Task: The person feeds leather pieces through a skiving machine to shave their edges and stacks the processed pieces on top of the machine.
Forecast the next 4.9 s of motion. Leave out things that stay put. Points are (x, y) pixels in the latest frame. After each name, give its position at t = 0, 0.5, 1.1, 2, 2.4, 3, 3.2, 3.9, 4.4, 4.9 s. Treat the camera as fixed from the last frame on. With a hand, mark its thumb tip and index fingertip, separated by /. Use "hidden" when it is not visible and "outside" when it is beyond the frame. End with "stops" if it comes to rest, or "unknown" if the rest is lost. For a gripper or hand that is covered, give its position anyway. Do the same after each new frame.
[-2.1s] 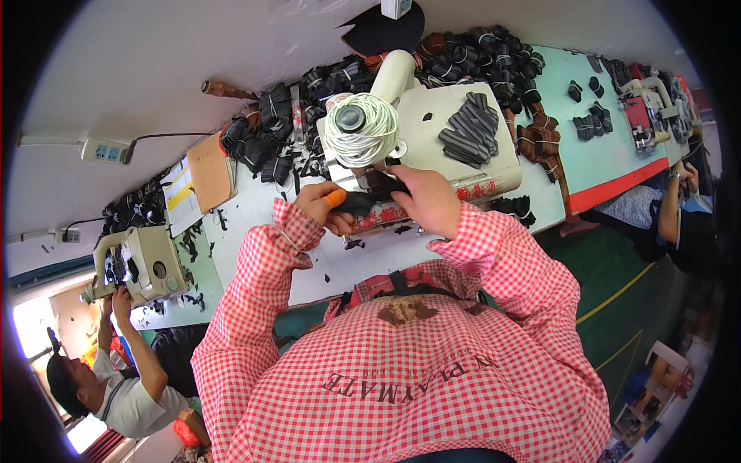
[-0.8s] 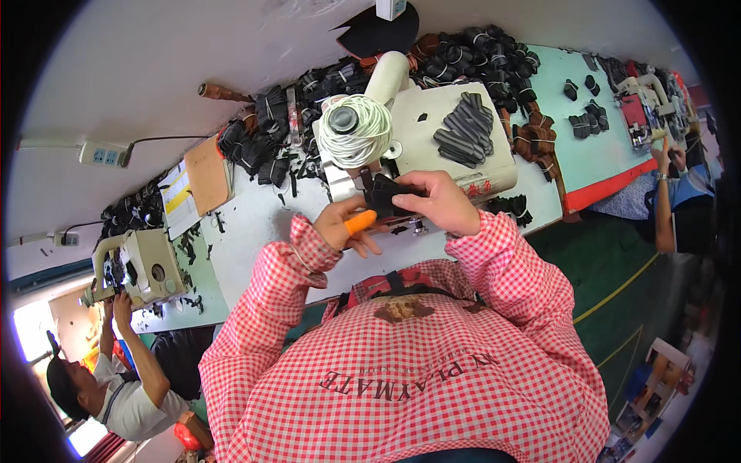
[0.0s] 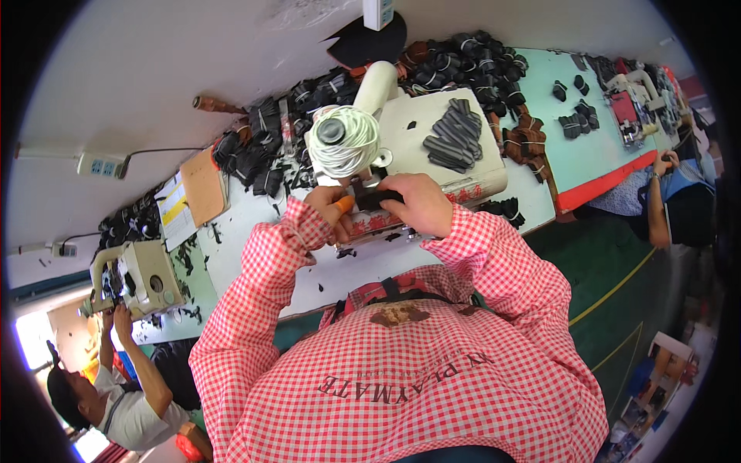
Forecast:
stack of dark grey leather pieces: (454, 137) (451, 134) (445, 136) (455, 239) (461, 280) (437, 273) (407, 272) (363, 293) (365, 252) (381, 242)
small bunch of black leather pieces: (377, 199) (459, 164) hidden hidden hidden hidden hidden hidden hidden hidden
left hand: (349, 200)/(353, 209) (429, 219)/(422, 185) (433, 165)/(428, 126) (461, 243)/(444, 192) (473, 288)/(459, 250) (435, 283)/(424, 245) (411, 284)/(401, 238) (366, 286)/(359, 274) (291, 209)/(286, 201) (348, 235)/(352, 221)
right hand: (390, 206)/(384, 190) (461, 171)/(460, 145) (452, 164)/(464, 121) (452, 247)/(440, 232) (451, 312)/(433, 290) (437, 301)/(413, 277) (405, 302)/(387, 277) (360, 319)/(351, 281) (352, 275)/(351, 260) (371, 260)/(365, 243)

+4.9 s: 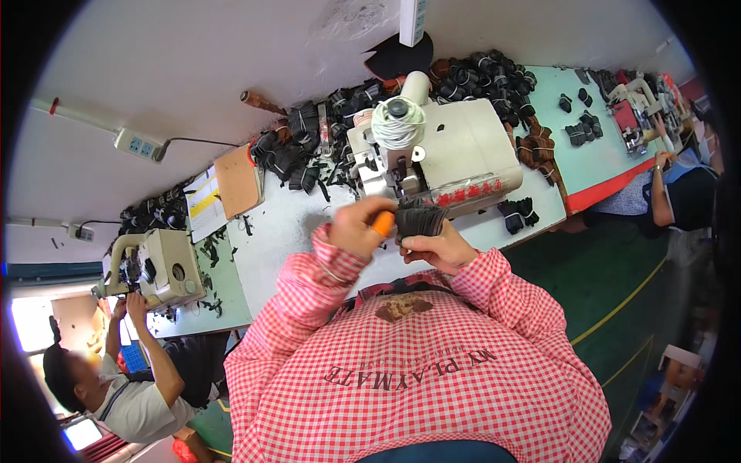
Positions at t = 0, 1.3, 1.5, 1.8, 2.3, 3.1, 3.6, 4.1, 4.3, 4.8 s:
stack of dark grey leather pieces: (419, 223) (523, 227) (516, 220) (488, 261) (515, 221) stops
bundle of black leather pieces: (287, 161) (287, 161) (287, 161) (287, 161) (287, 161) (287, 161) (287, 161) (287, 161) (286, 156) (295, 193)
white elastic band: hidden hidden hidden hidden hidden hidden hidden hidden (291, 162) (313, 198)
left hand: (389, 218)/(393, 206) (488, 260)/(480, 256) (517, 265)/(514, 263) (495, 242)/(493, 240) (546, 268)/(552, 230) (368, 269)/(370, 266) (311, 195)/(303, 186) (298, 173)/(283, 161) (296, 169)/(279, 159) (295, 208)/(309, 199)
right hand: (410, 239)/(404, 225) (514, 249)/(509, 241) (511, 243)/(505, 235) (496, 272)/(486, 256) (518, 235)/(514, 230) (508, 229)/(509, 217) (445, 247)/(453, 235) (425, 276)/(429, 264) (404, 273)/(410, 260) (310, 212)/(312, 181)

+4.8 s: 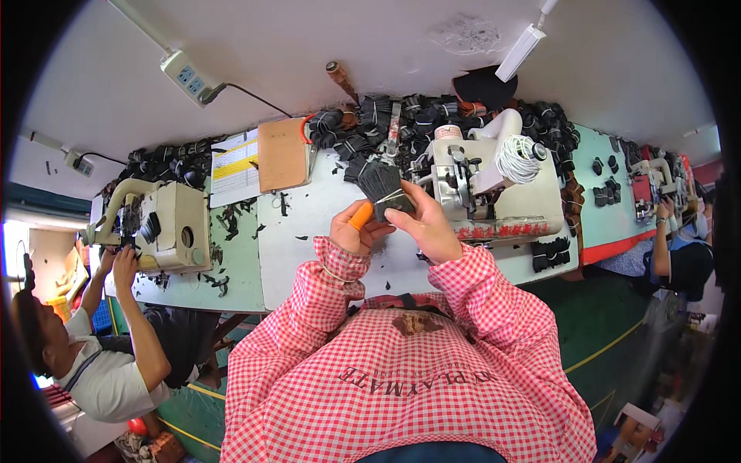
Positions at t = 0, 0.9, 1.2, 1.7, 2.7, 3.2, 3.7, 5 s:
bundle of black leather pieces: (383, 189) (400, 203) (381, 233) (356, 234) (365, 218) hidden hidden hidden
bundle of black leather pieces: (354, 169) (354, 169) (354, 169) (354, 169) (354, 169) (354, 169) (364, 168) (380, 190)
white elastic band: (390, 198) hidden hidden hidden (292, 236) stops
white elastic band: hidden (361, 171) (361, 171) (361, 171) (361, 171) (361, 171) hidden (351, 235)
left hand: (361, 203)/(376, 196) (393, 223)/(384, 210) (384, 237)/(375, 239) (315, 248)/(312, 254) (363, 234)/(355, 203) (415, 204)/(408, 181) (363, 177)/(354, 171) (325, 265)/(324, 268)
right hand: (390, 213)/(391, 179) (393, 202)/(386, 199) (374, 207)/(368, 223) (359, 254)/(360, 219) (382, 258)/(385, 241) (393, 279)/(396, 268) (392, 283)/(394, 272) (382, 181)/(375, 185)

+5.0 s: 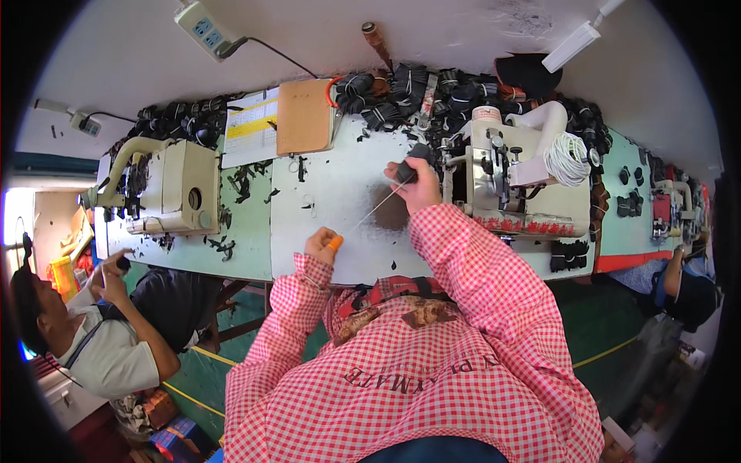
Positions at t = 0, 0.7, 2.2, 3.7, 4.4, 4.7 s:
bundle of black leather pieces: (411, 166) (385, 204) (387, 212) (436, 225) (520, 227) (534, 226)
white elastic band: (373, 210) (360, 172) (360, 172) (360, 172) hidden hidden
left hand: (341, 237)/(339, 240) (341, 172)/(338, 161) (380, 223)/(374, 201) (429, 227)/(424, 221) (508, 238)/(499, 233) (520, 236)/(511, 232)
right hand: (413, 156)/(405, 159) (395, 223)/(399, 184) (398, 219)/(401, 204) (436, 249)/(440, 228) (516, 252)/(513, 235) (530, 248)/(525, 234)

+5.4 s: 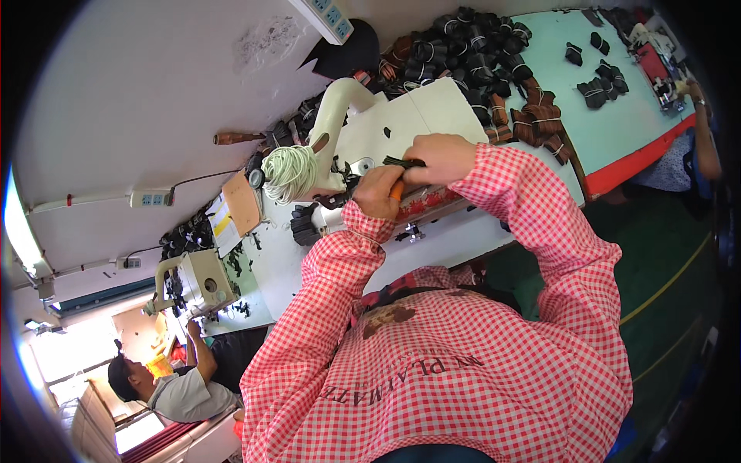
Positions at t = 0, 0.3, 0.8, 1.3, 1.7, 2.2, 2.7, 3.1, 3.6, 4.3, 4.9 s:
bundle of black leather pieces: (402, 164) (411, 166) (376, 207) (361, 245) (374, 248) (375, 266) (368, 236) (356, 238) (343, 227) (353, 219) (347, 222)
left hand: (401, 185)/(403, 171) (406, 179)/(389, 142) (381, 211)/(384, 205) (370, 254)/(369, 246) (379, 259)/(374, 248) (381, 272)/(373, 259) (367, 248)/(360, 232) (332, 229)/(361, 228) (334, 209)/(348, 215) (345, 204)/(357, 209) (335, 209)/(346, 214)
right hand: (419, 170)/(418, 161) (426, 178)/(427, 164) (396, 203)/(389, 183) (413, 236)/(417, 234) (397, 223)/(417, 216) (412, 235)/(421, 230) (367, 245)/(367, 225) (363, 239)/(364, 225) (365, 217)/(375, 214) (390, 209)/(384, 201) (386, 206)/(383, 195)

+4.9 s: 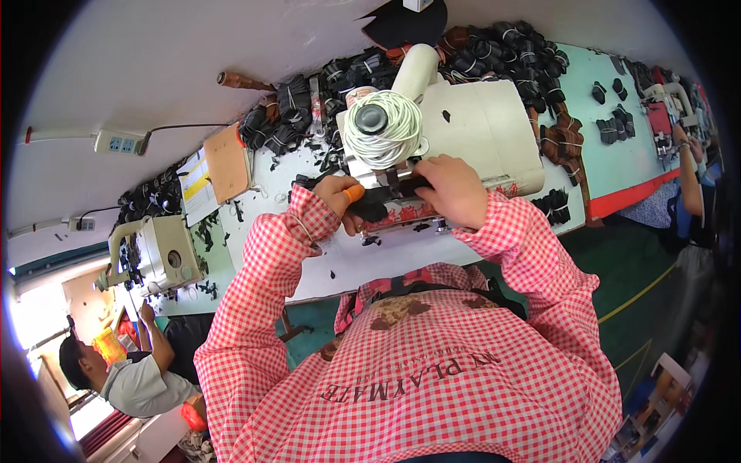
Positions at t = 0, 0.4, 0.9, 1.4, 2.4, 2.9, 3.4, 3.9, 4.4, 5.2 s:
bundle of black leather pieces: (373, 204) (373, 199) (385, 198) (394, 194) (463, 164) (478, 169) (478, 166) (420, 214) (402, 230) (393, 212)
left hand: (360, 187)/(369, 194) (361, 183)/(368, 187) (369, 183)/(379, 191) (373, 184)/(379, 191) (447, 183)/(445, 137) (460, 175)/(465, 129) (474, 176)/(462, 153) (436, 222)/(431, 210) (395, 235)/(389, 212) (374, 200)/(391, 204)
right hand: (424, 193)/(422, 181) (427, 193)/(425, 182) (430, 195)/(427, 182) (424, 193)/(424, 179) (469, 180)/(471, 150) (479, 185)/(486, 164) (479, 186)/(485, 167) (442, 197)/(439, 205) (413, 230)/(414, 208) (402, 209)/(406, 206)

